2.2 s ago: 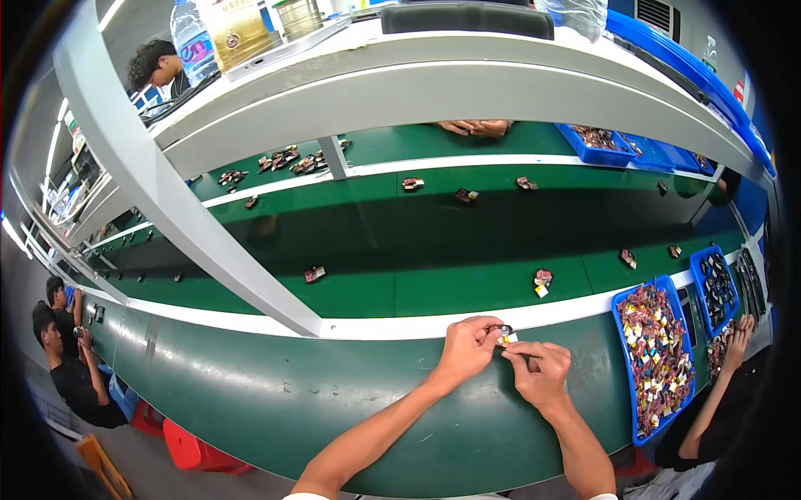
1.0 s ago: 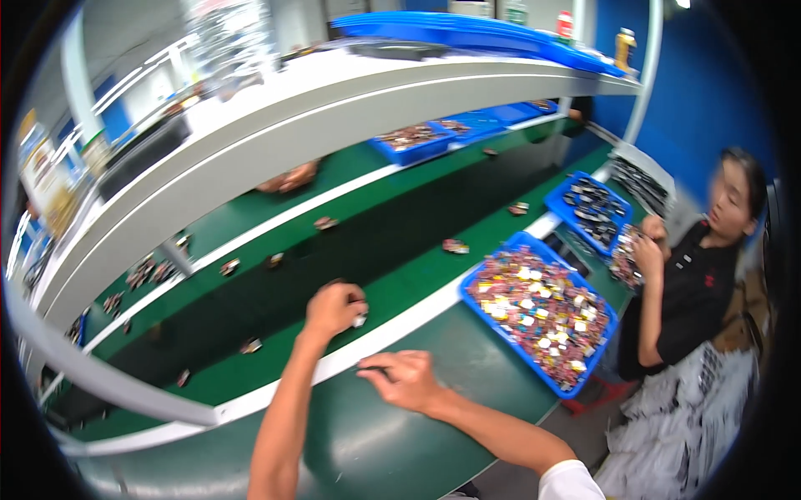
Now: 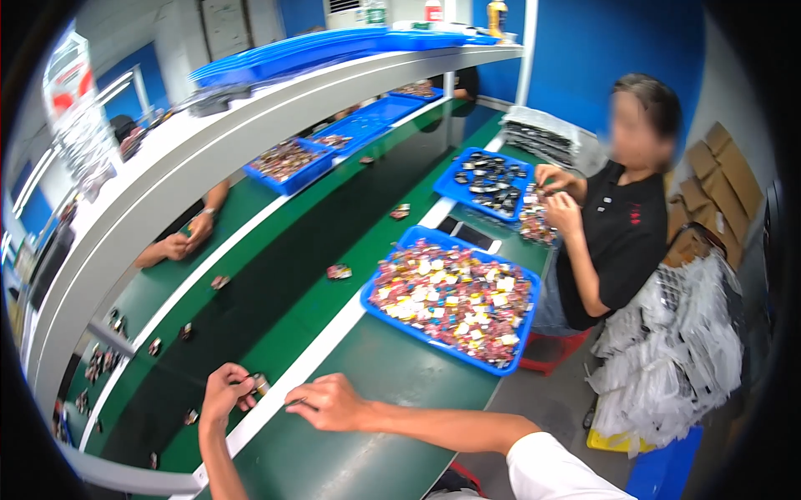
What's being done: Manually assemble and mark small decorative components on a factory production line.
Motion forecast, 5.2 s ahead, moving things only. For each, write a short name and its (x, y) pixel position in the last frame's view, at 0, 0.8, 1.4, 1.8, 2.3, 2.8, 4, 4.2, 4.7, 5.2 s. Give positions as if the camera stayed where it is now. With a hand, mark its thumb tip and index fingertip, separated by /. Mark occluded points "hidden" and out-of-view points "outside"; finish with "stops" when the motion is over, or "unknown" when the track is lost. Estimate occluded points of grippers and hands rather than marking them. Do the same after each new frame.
black tweezers: (298, 401) (314, 395) (318, 377) (318, 382) (321, 383) (319, 380) stops
small black electronic module with battery: (258, 385) (258, 401) (274, 396) (286, 394) stops
left hand: (250, 383)/(246, 379) (258, 395)/(258, 392) (272, 391)/(278, 392) (286, 393)/(290, 393) stops
right hand: (292, 408)/(292, 401) (313, 399)/(310, 393) (312, 388)/(311, 378) stops

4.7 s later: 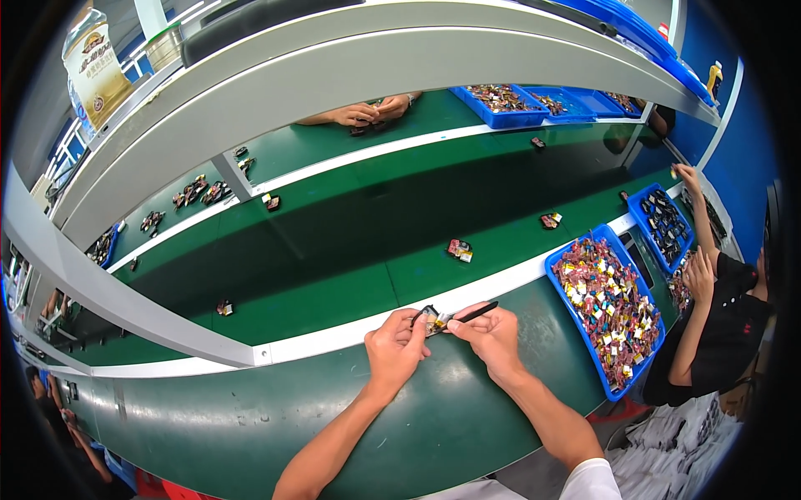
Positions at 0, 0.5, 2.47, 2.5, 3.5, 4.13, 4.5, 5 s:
black tweezers: (472, 314) (471, 315) (470, 324) (470, 324) (464, 336) (449, 344) (482, 301) (472, 307)
small black electronic module with battery: (432, 320) (433, 322) (431, 325) (430, 325) (431, 328) (431, 331) (319, 279) (284, 287)
small black electronic module with battery: (459, 250) (459, 250) (459, 250) (459, 250) (459, 250) (459, 250) (459, 250) (389, 284)
left hand: (425, 318)/(421, 316) (421, 318)/(422, 317) (417, 315)/(429, 312) (416, 315)/(429, 313) (422, 318)/(432, 314) (426, 323)/(427, 316) (312, 273)/(308, 268) (351, 264)/(350, 259)
right hand: (452, 325)/(457, 318) (451, 326)/(456, 317) (447, 330)/(452, 327) (447, 330)/(452, 326) (448, 338)/(450, 335) (441, 342)/(443, 341) (466, 309)/(475, 300) (454, 313)/(462, 300)

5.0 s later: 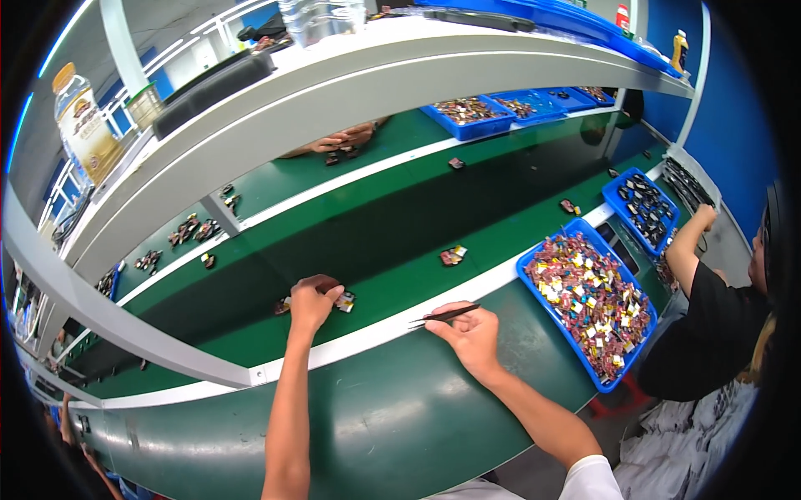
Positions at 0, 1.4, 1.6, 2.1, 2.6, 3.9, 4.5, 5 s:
black tweezers: (447, 315) (450, 323) (448, 324) (447, 326) (450, 321) (449, 329) (447, 327) (445, 337)
small black electronic module with battery: (340, 299) (392, 326) (392, 327) (391, 328) stops
left hand: (335, 286)/(334, 281) (402, 324)/(403, 322) (403, 326)/(404, 322) (403, 326)/(405, 324) (408, 328)/(409, 324) stops
right hand: (430, 322)/(436, 309) (432, 333)/(439, 323) (430, 334)/(439, 324) (430, 335)/(438, 326) (431, 332)/(438, 323) (429, 337)/(435, 333) (428, 335)/(434, 329) (426, 343)/(433, 341)

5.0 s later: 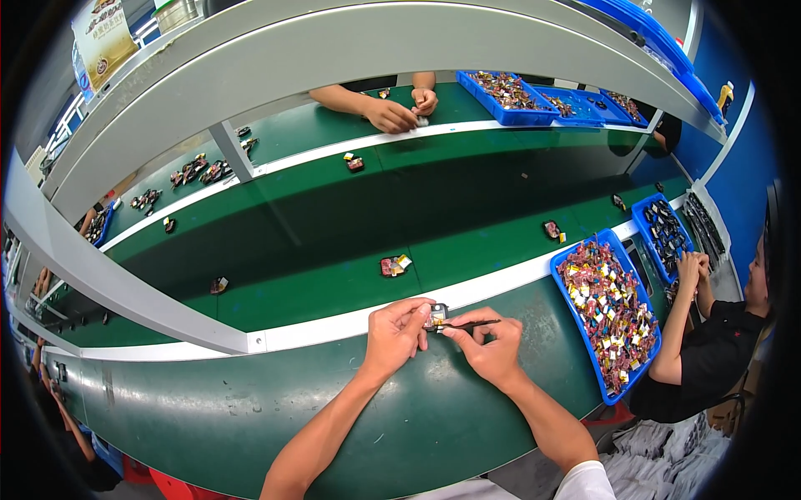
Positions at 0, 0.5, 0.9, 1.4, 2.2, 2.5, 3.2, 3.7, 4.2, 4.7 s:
black tweezers: (471, 325) (465, 329) (463, 333) (472, 323) (461, 320) (455, 321) (453, 322) (452, 322) (456, 314) (470, 318)
small black electronic module with battery: (436, 317) (443, 315) (440, 315) (359, 270) (306, 273) stops
small black electronic module with battery: (394, 266) (394, 266) (394, 266) (394, 266) (379, 279) (375, 282) (366, 294) (500, 293) (481, 296) (420, 299)
left hand: (426, 308)/(434, 305) (433, 313)/(437, 306) (432, 311)/(434, 306) (350, 264)/(351, 258) (335, 266)/(331, 268) (329, 268)/(324, 269) (307, 272)/(304, 274) (377, 274)/(378, 280) (399, 298)/(402, 294) (417, 304)/(420, 298)
right hand: (449, 329)/(458, 328) (449, 329)/(455, 325) (446, 331)/(450, 331) (456, 322)/(466, 318) (450, 320)/(459, 317) (447, 322)/(455, 318) (439, 321)/(447, 315) (440, 324)/(449, 319) (438, 323)/(445, 313) (449, 323)/(458, 315)

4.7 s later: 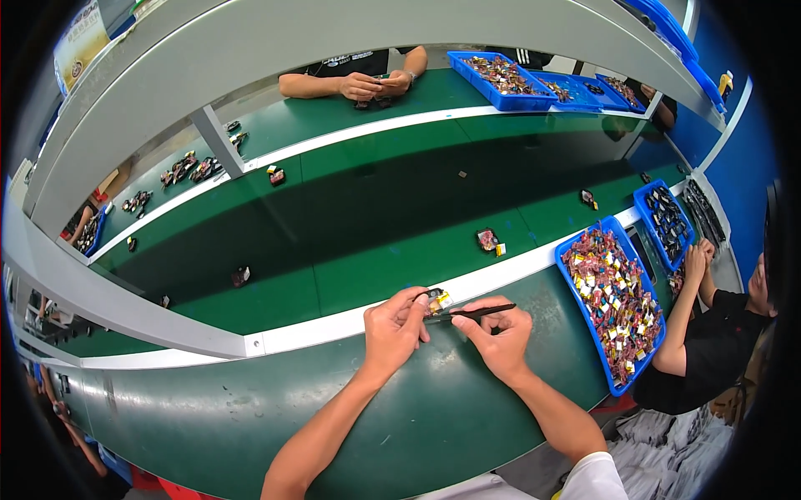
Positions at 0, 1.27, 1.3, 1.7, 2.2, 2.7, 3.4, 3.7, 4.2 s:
small black electronic module with battery: (436, 300) (447, 305) (447, 305) (445, 308) stops
left hand: (424, 299)/(426, 293) (437, 306)/(439, 295) (437, 306)/(439, 295) (436, 303)/(440, 297) (434, 303)/(442, 300) (436, 307)/(445, 300) (434, 305)/(443, 299) stops

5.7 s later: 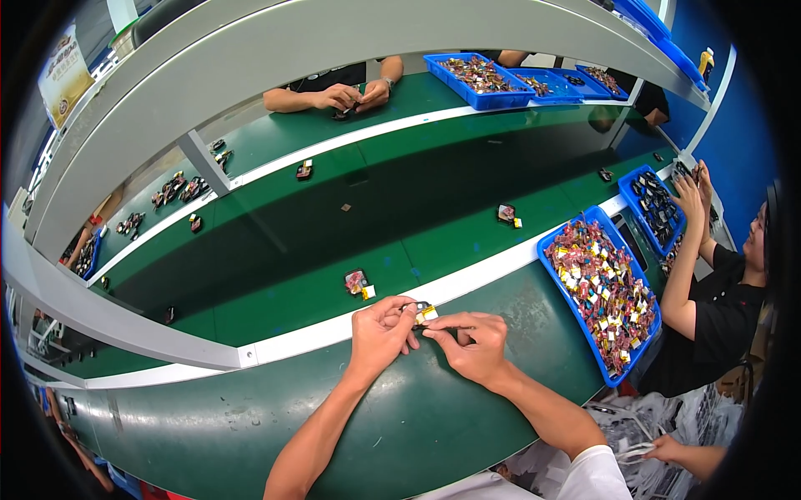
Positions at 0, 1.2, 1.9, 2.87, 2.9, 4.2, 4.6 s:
black tweezers: (446, 327) (465, 309) (443, 305) (476, 292) (472, 296) (466, 309) (465, 305)
small black electronic module with battery: (423, 314) (310, 272) hidden (249, 291) stops
small black electronic module with battery: (357, 282) (357, 282) (366, 306) (425, 319) (422, 319) stops
left hand: (413, 308)/(418, 306) (302, 265)/(304, 261) (299, 280)/(296, 281) (402, 308)/(403, 306) (403, 309)/(403, 306) (407, 311)/(419, 298) (405, 317)/(414, 297)
right hand: (432, 330)/(436, 325) (446, 312)/(454, 304) (431, 306)/(439, 301) (453, 302)/(461, 293) (449, 307)/(457, 299) (442, 319)/(449, 312) (445, 312)/(453, 303)

